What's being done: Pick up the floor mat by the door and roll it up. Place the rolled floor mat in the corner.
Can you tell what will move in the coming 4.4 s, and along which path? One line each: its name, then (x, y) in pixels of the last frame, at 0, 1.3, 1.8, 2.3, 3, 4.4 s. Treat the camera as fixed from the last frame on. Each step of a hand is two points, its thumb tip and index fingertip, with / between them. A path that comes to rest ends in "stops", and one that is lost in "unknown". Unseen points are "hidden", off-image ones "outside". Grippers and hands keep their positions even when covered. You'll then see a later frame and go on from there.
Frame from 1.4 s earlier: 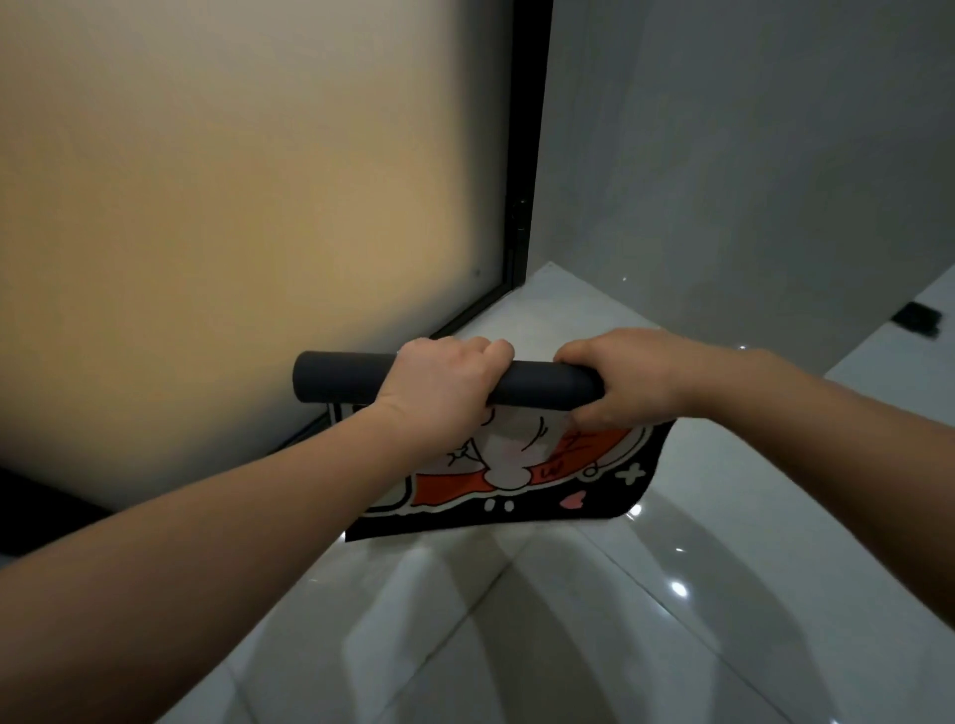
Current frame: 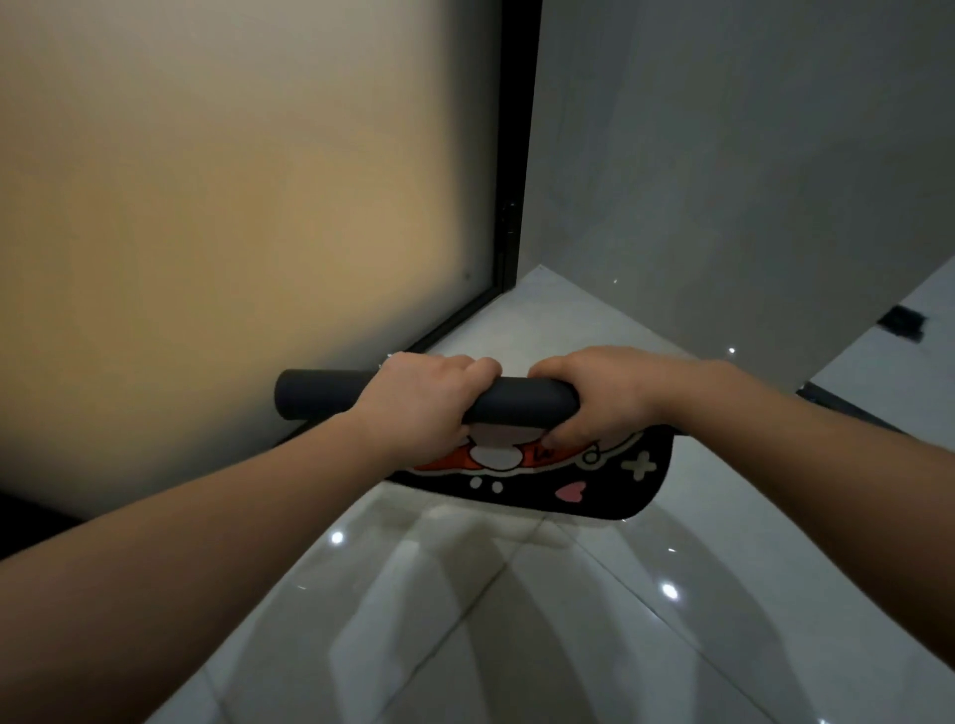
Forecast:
black floor mat with cartoon print: (492, 418) (480, 400) (489, 392) (546, 374) (541, 397) outside
left hand: (476, 407)/(491, 373) (474, 408)/(485, 358) (470, 399)/(479, 362) (557, 430)/(538, 375) (566, 445)/(542, 396) outside
right hand: (545, 441)/(538, 404) (554, 428)/(548, 393) (592, 435)/(578, 399) (527, 216)/(545, 176) (436, 229)/(496, 301) outside

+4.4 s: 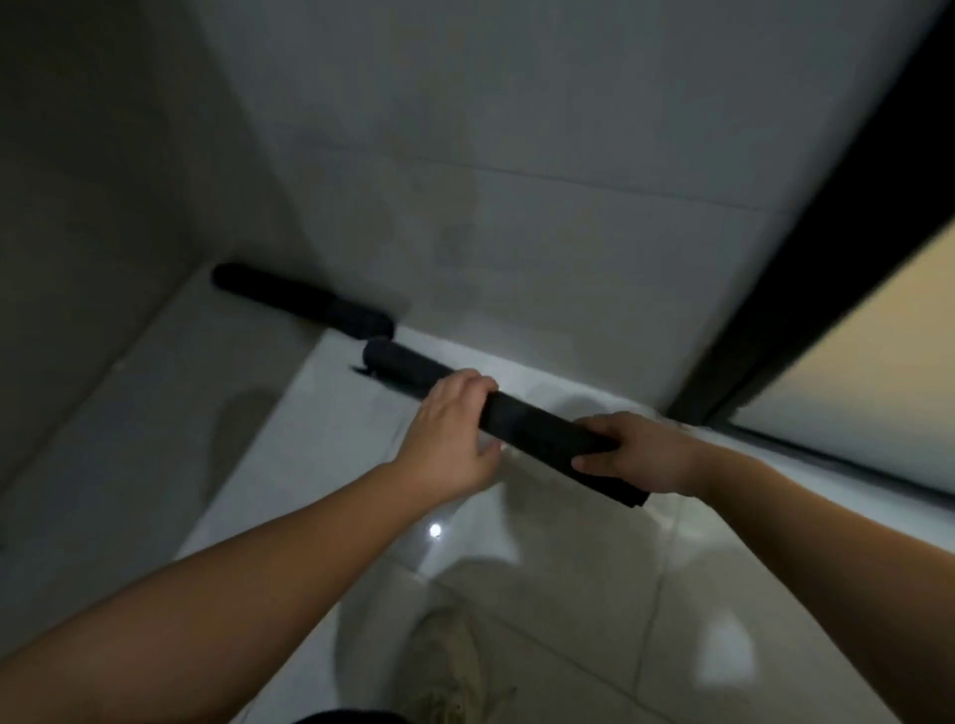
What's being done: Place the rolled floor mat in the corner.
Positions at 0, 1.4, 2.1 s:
black floor mat with cartoon print: (504, 418) (284, 321) (288, 321)
left hand: (492, 441)/(487, 394) (331, 333)/(332, 340) (333, 352)/(329, 361)
right hand: (568, 459)/(557, 445) (353, 359)/(342, 336) (394, 355)/(378, 339)

